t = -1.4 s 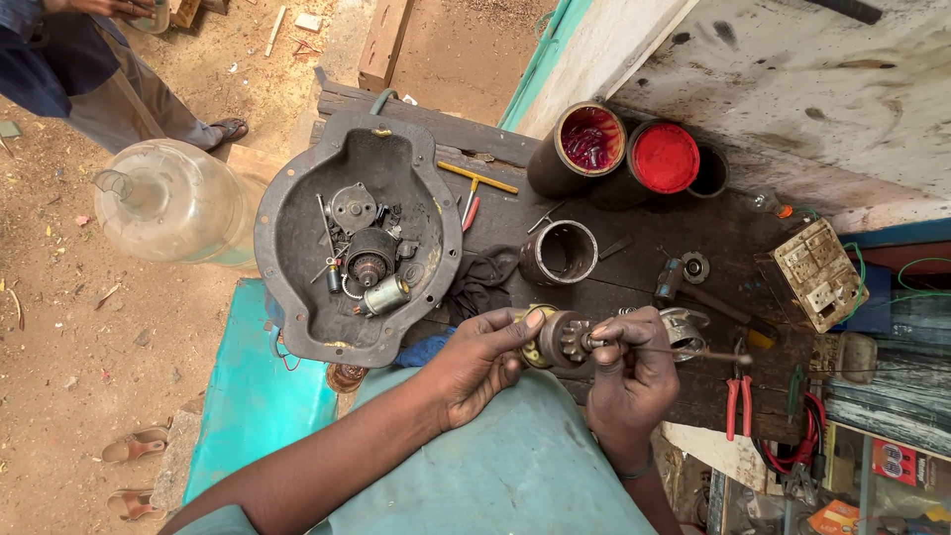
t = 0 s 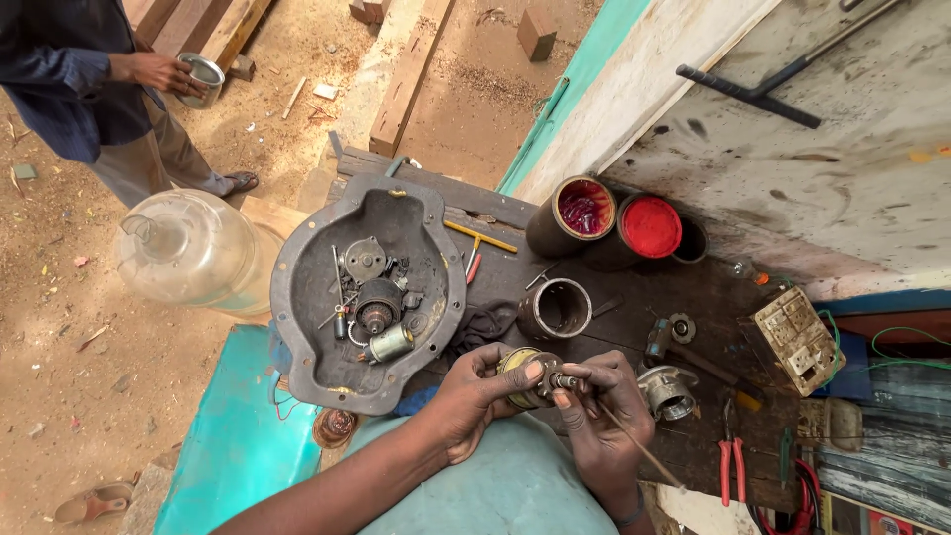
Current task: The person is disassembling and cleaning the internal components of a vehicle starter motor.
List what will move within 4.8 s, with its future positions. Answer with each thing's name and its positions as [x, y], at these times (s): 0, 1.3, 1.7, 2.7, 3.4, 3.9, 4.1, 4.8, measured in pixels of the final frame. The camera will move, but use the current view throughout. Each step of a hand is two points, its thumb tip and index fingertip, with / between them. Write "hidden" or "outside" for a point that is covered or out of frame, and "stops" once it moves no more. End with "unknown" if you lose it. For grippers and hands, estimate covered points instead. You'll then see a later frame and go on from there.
starter drive pinion gear assembly: [533, 379] [534, 403] [532, 406] [536, 401] [540, 375] [535, 356] [535, 359] [533, 366]
thin metal rod: [636, 441] [543, 455] [539, 464] [553, 446] [581, 429] [590, 424] [594, 437] [622, 466]
left hand: [532, 365]/[533, 363] [549, 389]/[538, 388] [548, 386]/[540, 392] [547, 383]/[538, 385] [541, 361]/[538, 360] [555, 375]/[533, 346] [557, 380]/[535, 347] [547, 391]/[535, 353]
right hand: [556, 388]/[567, 371] [566, 426]/[572, 403] [567, 432]/[568, 405] [563, 424]/[567, 390] [573, 390]/[590, 363] [568, 379]/[585, 362] [566, 384]/[582, 368] [563, 396]/[565, 378]

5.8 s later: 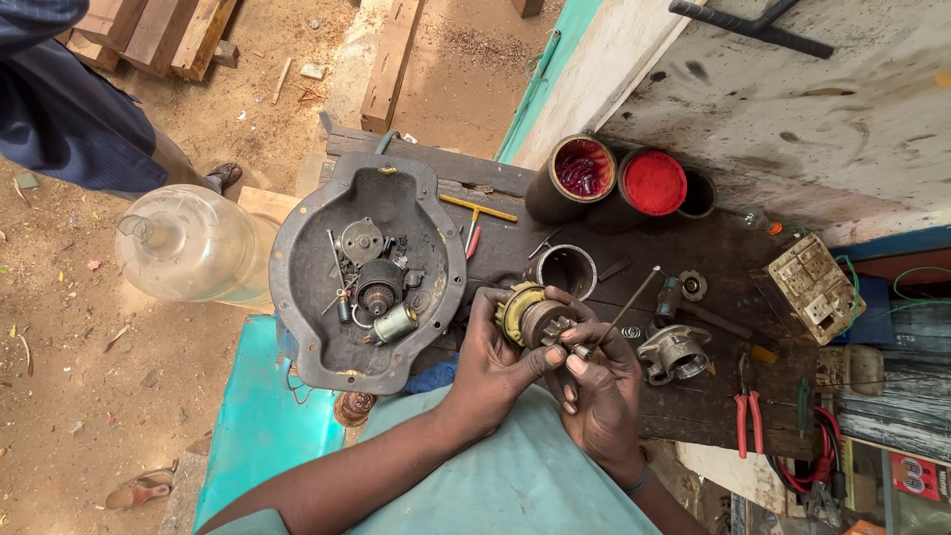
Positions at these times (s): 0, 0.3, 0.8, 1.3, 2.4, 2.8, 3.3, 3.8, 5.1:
starter drive pinion gear assembly: [539, 321] [537, 314] [537, 315] [535, 318] [530, 320] [529, 335] [528, 342] [530, 338] [526, 365]
thin metal rod: [624, 309] [625, 306] [631, 322] [600, 331] [582, 326] [577, 334] [582, 331] [592, 323] [683, 366]
left hand: [556, 352]/[526, 303] [556, 349]/[514, 300] [553, 343]/[529, 299] [544, 345]/[527, 298] [536, 343]/[523, 290] [529, 350]/[541, 308] [531, 359]/[543, 316] [534, 364]/[530, 317] [528, 386]/[546, 337]
right hand: [577, 358]/[572, 339] [580, 354]/[568, 341] [580, 350]/[559, 325] [559, 354]/[548, 330] [552, 348]/[540, 323] [543, 355]/[531, 329] [542, 361]/[530, 338] [542, 353]/[530, 340] [676, 369]/[618, 348]

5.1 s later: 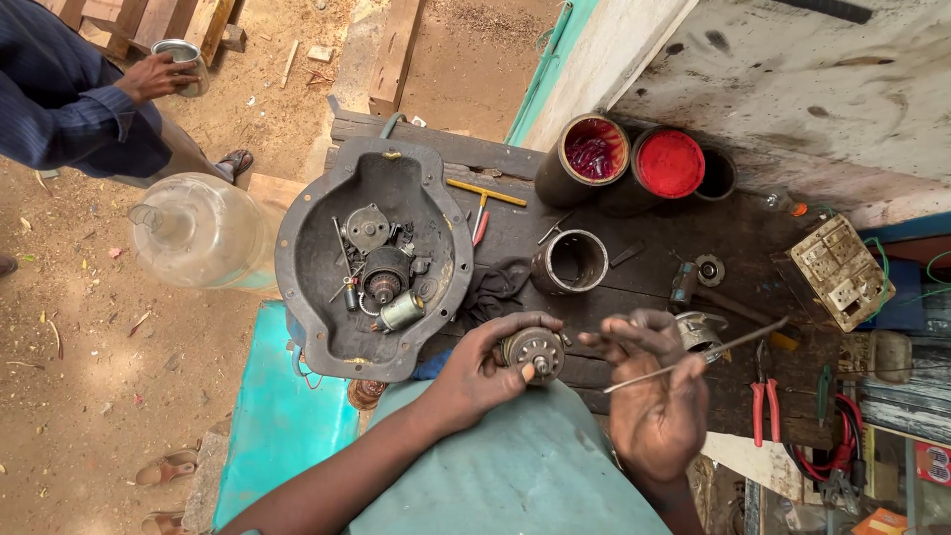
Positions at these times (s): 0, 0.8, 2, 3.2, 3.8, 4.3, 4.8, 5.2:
starter drive pinion gear assembly: [532, 354] [535, 388] [529, 383] [532, 364] [548, 380] [585, 407] [623, 428] [657, 415]
thin metal rod: [695, 355] [691, 482] [687, 479] [588, 356] [592, 320] stops
left hand: [533, 376]/[553, 325] [537, 433]/[549, 350] [542, 429]/[541, 349] [543, 395]/[545, 335] [556, 407]/[556, 347] [581, 412]/[584, 369] [616, 411]/[621, 387] [639, 397]/[643, 383]
right hand: [687, 359]/[626, 337] [605, 447]/[603, 420] [582, 413]/[578, 400] [594, 344]/[589, 320] [584, 389]/[576, 360] [598, 426]/[602, 397] [634, 443]/[641, 418] [673, 437]/[680, 411]

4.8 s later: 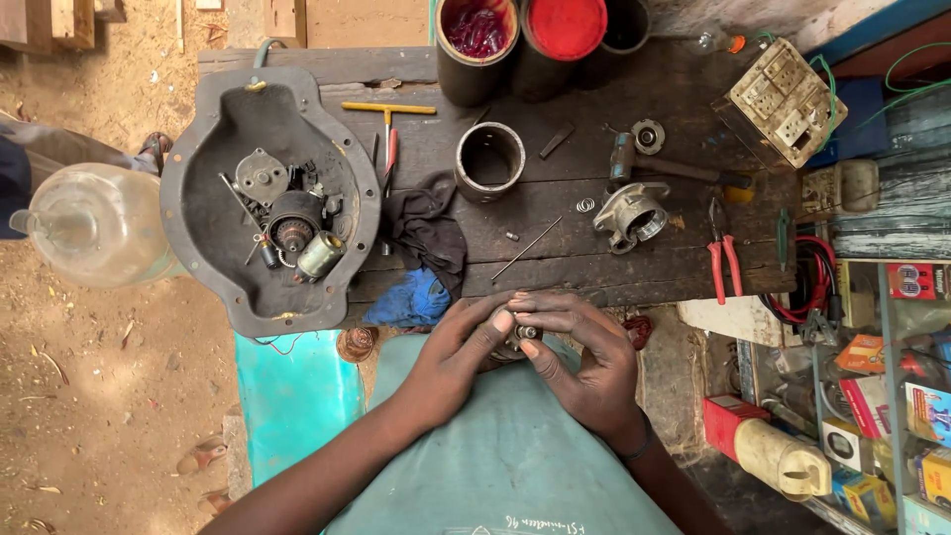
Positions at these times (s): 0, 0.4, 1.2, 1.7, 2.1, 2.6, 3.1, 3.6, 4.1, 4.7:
starter drive pinion gear assembly: [516, 333] [548, 312] [670, 236] [729, 215] [716, 182] [652, 208] [629, 217] [640, 218] [630, 236] [620, 235]
long yellow T-handle socket wrench: hidden hidden hidden hidden hidden outside outside outside [913, 133] [887, 142]
left hand: [503, 318]/[520, 294] [529, 299]/[543, 284] [641, 250]/[625, 214] [670, 215]/[692, 218] [660, 174]/[680, 177] [630, 205]/[648, 193] [602, 215]/[619, 203] [607, 216]/[616, 225] [600, 221]/[608, 234] [590, 219]/[596, 231]
right hand: [522, 344]/[523, 318] [560, 329]/[560, 301] [671, 267]/[718, 185] [753, 242]/[799, 144] [755, 204]/[793, 106] outside outside outside [772, 172]/[807, 156] [732, 185]/[762, 164]

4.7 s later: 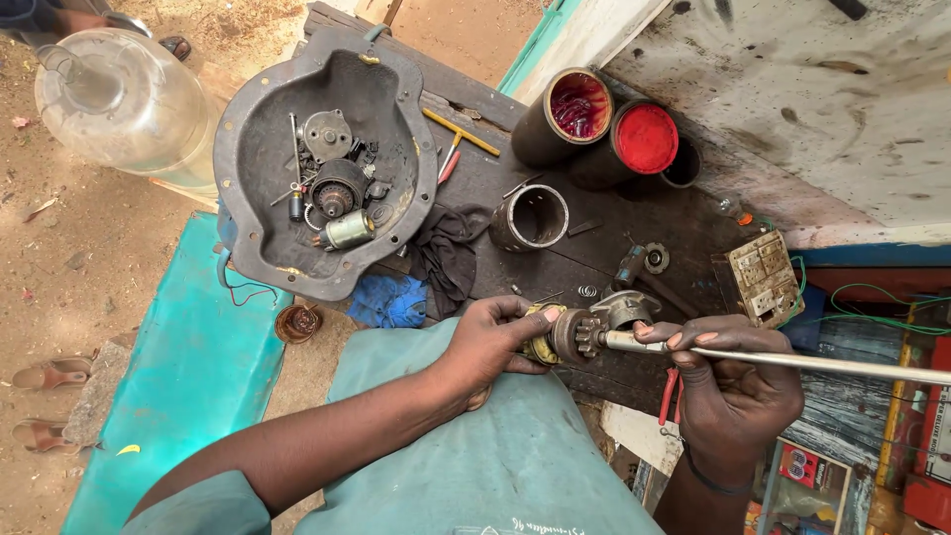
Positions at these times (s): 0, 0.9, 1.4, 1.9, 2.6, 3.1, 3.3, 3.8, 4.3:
starter drive pinion gear assembly: [569, 336] [556, 323] [510, 293] [501, 293] [491, 287] [492, 292] [495, 295] [482, 295] [489, 294]
long yellow T-handle socket wrench: [810, 361] [821, 348] [745, 308] [682, 301] [679, 316] [589, 421] [574, 438] [563, 429] [582, 419]
left hand: [550, 310]/[550, 322] [555, 290]/[552, 310] [527, 278]/[511, 272] [520, 276]/[522, 278] [512, 273]/[510, 278] [513, 288]/[497, 278] [512, 293]/[494, 279] stops
right hand: [678, 339]/[709, 333] [647, 328]/[670, 324] [565, 300]/[568, 299] [539, 298]/[537, 295] [550, 320]/[565, 263] [522, 375]/[531, 318] [522, 384]/[522, 350] [674, 327]/[706, 328] [661, 360]/[664, 356]

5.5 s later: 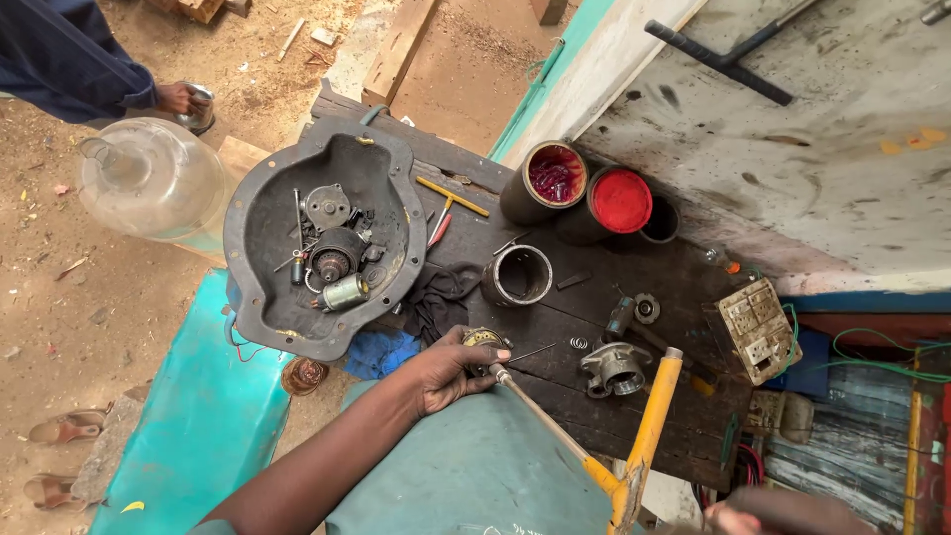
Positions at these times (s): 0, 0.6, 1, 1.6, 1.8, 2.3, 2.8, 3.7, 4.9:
starter drive pinion gear assembly: [483, 352] [480, 348] [484, 348] [482, 350] [480, 353] [478, 349] [478, 356] [490, 342] [541, 344]
long yellow T-handle socket wrench: [580, 453] [578, 439] [583, 441] [565, 439] [573, 443] [581, 442] [595, 453] [666, 342] [610, 299]
red-handled pliers: [713, 520] [670, 485] [685, 487] [713, 490] [724, 491] [695, 415] [545, 386] stops
left hand: [502, 355]/[485, 338] [501, 350]/[486, 333] [502, 349]/[488, 332] [498, 349]/[483, 333] [499, 349]/[484, 338] [497, 348]/[480, 333] [500, 352]/[481, 342] [503, 324]/[506, 328] [538, 322]/[548, 332]
right hand: [736, 506]/[722, 514] [727, 486]/[722, 472] [728, 478]/[734, 481] [682, 483]/[690, 488] [672, 493]/[678, 477] [671, 412]/[723, 364] [539, 390]/[564, 354] [622, 350]/[618, 342] [591, 350]/[584, 339]

